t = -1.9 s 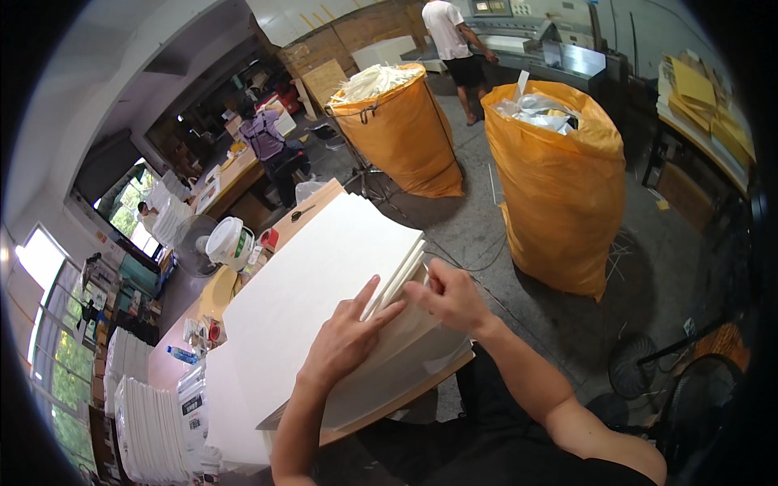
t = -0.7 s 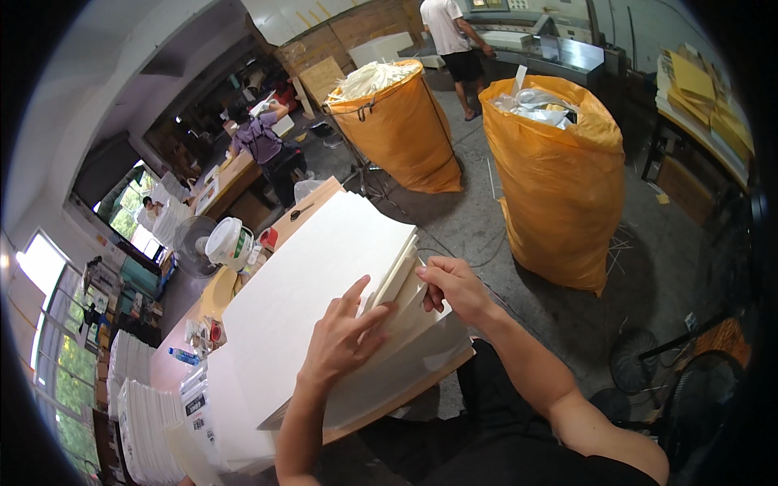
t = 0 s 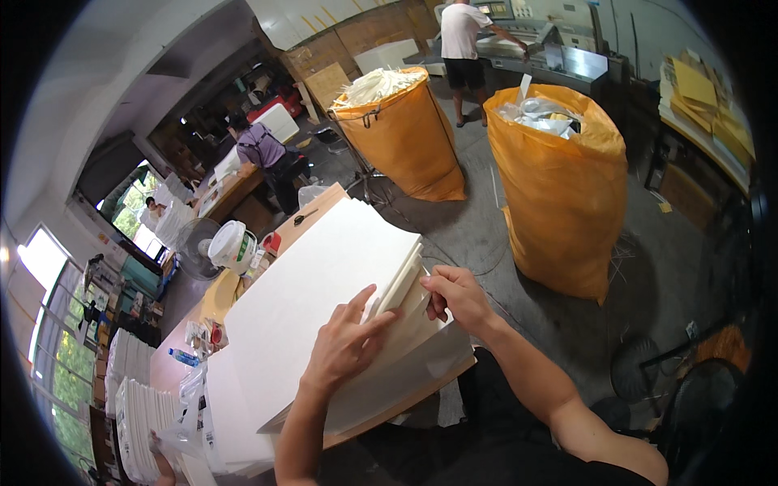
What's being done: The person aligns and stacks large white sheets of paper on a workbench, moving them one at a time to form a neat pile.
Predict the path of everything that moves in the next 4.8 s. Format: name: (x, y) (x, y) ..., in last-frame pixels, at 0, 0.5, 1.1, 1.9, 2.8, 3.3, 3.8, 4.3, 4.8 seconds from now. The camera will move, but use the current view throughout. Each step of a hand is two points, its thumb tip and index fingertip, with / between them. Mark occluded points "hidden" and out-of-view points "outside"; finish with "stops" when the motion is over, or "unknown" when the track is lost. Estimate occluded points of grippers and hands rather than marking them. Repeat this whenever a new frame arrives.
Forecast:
first batch of large white sheets: (319, 294) (315, 297) (297, 332) (299, 365) (280, 367) (178, 419) (232, 419) (233, 406) (233, 406)
tall stack of large white paper: (377, 383) (377, 383) (377, 383) (377, 383) (377, 383) (377, 383) (377, 383) (377, 383) (324, 334)
left hand: (385, 338)/(397, 312) (397, 346)/(403, 315) (323, 387)/(302, 359) (324, 464)/(294, 431) (292, 445)/(286, 421) (228, 480)/(225, 466) (260, 454)/(264, 449) (271, 471)/(269, 468) (257, 420)/(254, 409)
right hand: (424, 277)/(433, 295) (447, 304)/(458, 305) (420, 360)/(429, 323) (433, 347)/(424, 320) (414, 328)/(393, 313) (215, 424)/(216, 398) (271, 413)/(277, 409) (464, 400)/(465, 403) (464, 293)/(447, 282)

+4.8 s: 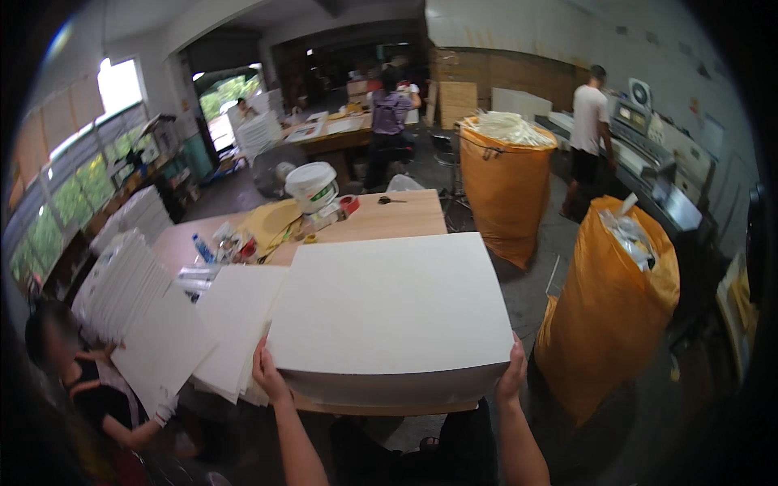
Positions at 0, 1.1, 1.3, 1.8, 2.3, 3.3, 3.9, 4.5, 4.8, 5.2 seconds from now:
second batch of large white sheets: hidden (414, 304) (409, 300) (408, 297) (409, 298) (391, 302) (409, 294) (407, 294) (412, 292) (415, 292)
tall stack of large white paper: (389, 313) (422, 382) stops
left hand: (261, 349)/(264, 338) (449, 367)/(449, 335) (444, 371)/(450, 339) (440, 355)/(450, 330) (440, 347)/(452, 325) (448, 361)/(460, 334) (449, 357)/(460, 331) (451, 344)/(463, 335) (452, 370)/(462, 340) (443, 353)/(459, 338)
right hand: (519, 345)/(506, 329) (505, 314)/(508, 332) (507, 306)/(509, 325) (505, 303)/(509, 326) (504, 307)/(508, 330) (505, 338)/(514, 344) (480, 363)/(488, 355) (504, 318)/(509, 339) (510, 314)/(510, 335) (511, 317)/(507, 338)

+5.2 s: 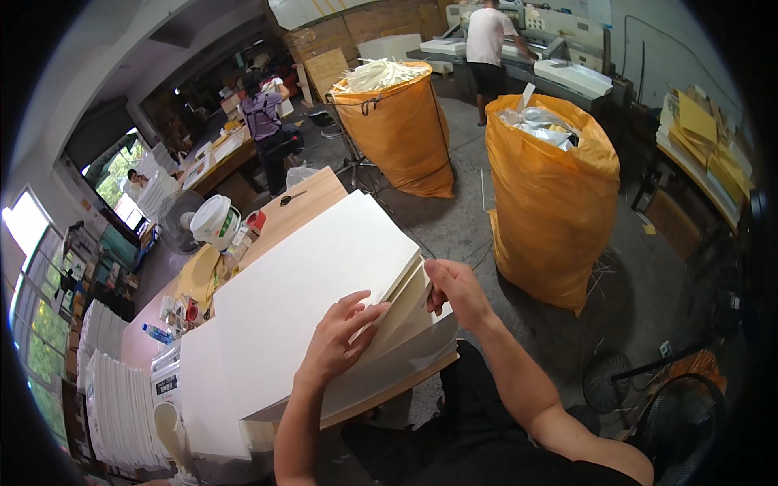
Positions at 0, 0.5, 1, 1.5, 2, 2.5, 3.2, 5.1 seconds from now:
left hand: (376, 333)/(382, 312) (389, 344)/(386, 311) (390, 339)/(391, 311) (383, 333)/(389, 305) (384, 340)/(389, 306) (392, 340)/(399, 302) (395, 326)/(385, 288) (392, 343)/(397, 307)
right hand: (423, 268)/(431, 290) (424, 265)/(433, 288) (423, 267)/(432, 288) (425, 266)/(432, 286) (440, 276)/(448, 293) (409, 347)/(407, 325) (444, 295)/(463, 304) (425, 272)/(432, 292)

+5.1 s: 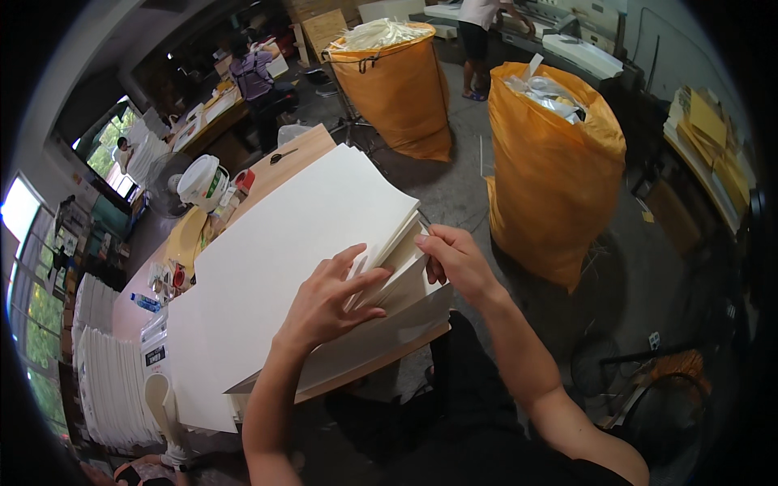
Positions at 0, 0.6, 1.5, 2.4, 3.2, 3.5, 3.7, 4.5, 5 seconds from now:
left hand: (381, 314)/(387, 274) (367, 298)/(384, 274) (373, 302)/(384, 273) (377, 309)/(385, 274) (385, 299)/(379, 249) (384, 294)/(373, 244) (378, 285)/(370, 238) (389, 312)/(388, 271) (371, 290)/(398, 267)
right hand: (420, 237)/(427, 260) (415, 236)/(423, 258) (415, 232)/(422, 256) (423, 235)/(432, 258) (428, 289)/(432, 281) (437, 268)/(455, 278) (420, 257)/(435, 270) (419, 242)/(429, 262) (416, 253)/(430, 272)

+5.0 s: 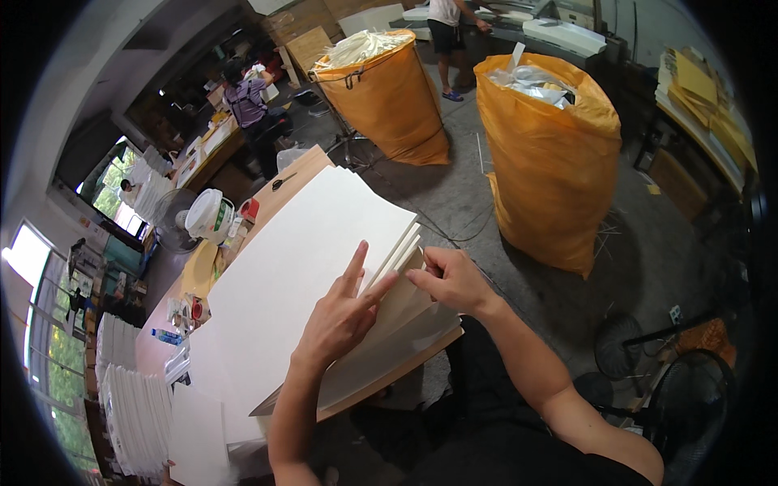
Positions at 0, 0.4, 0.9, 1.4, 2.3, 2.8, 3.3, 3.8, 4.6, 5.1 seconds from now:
second batch of large white sheets: (306, 267) (308, 266) (307, 267) (305, 269) (303, 268) (273, 294) (282, 301) (297, 329) (208, 361) (191, 387)
left hand: (374, 306)/(396, 282) (388, 325)/(393, 288) (380, 312)/(394, 285) (386, 322)/(394, 290) (390, 322)/(398, 291) (389, 310)/(392, 280) (286, 398)/(277, 391) (274, 422)/(295, 411) (243, 440)/(232, 424) (234, 442)/(230, 434)
right hand: (411, 266)/(429, 282) (417, 254)/(426, 276) (422, 258)/(431, 279) (418, 254)/(429, 275) (431, 279)/(443, 282) (415, 336)/(405, 298) (427, 316)/(432, 282) (446, 316)/(440, 289) (250, 332)/(250, 311) (223, 364)/(234, 351)

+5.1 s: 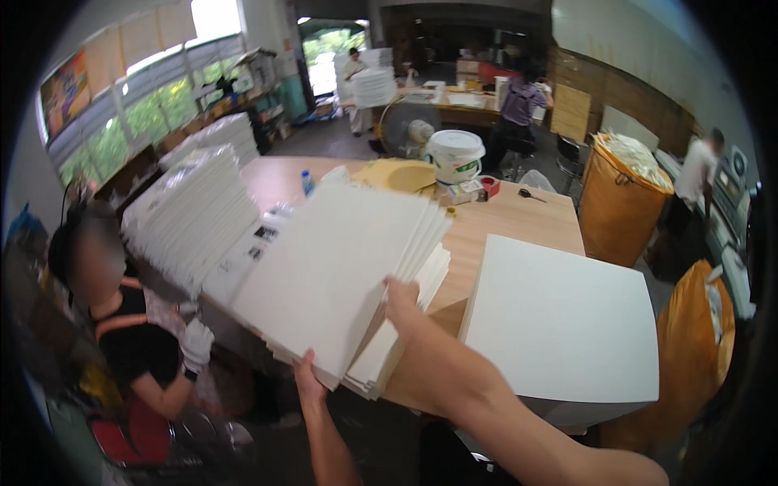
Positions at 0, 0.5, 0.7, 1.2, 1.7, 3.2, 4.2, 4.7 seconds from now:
second batch of large white sheets: (338, 270) (363, 293) (375, 290) stops
tall stack of large white paper: (559, 334) (559, 334) (559, 334) (567, 335) (571, 336) (612, 333) stops
left hand: (307, 353)/(303, 338) (297, 349)/(312, 340) (304, 376)/(300, 369) (414, 344)/(418, 324) (401, 350)/(408, 330) (611, 402)/(623, 368) (611, 382)/(623, 360) (606, 390)/(627, 366)
right hand: (378, 280)/(395, 278) (362, 392)/(369, 390) (495, 469)/(492, 469) (635, 375)/(636, 361) (635, 381)/(630, 368) (663, 354)/(659, 371) stops

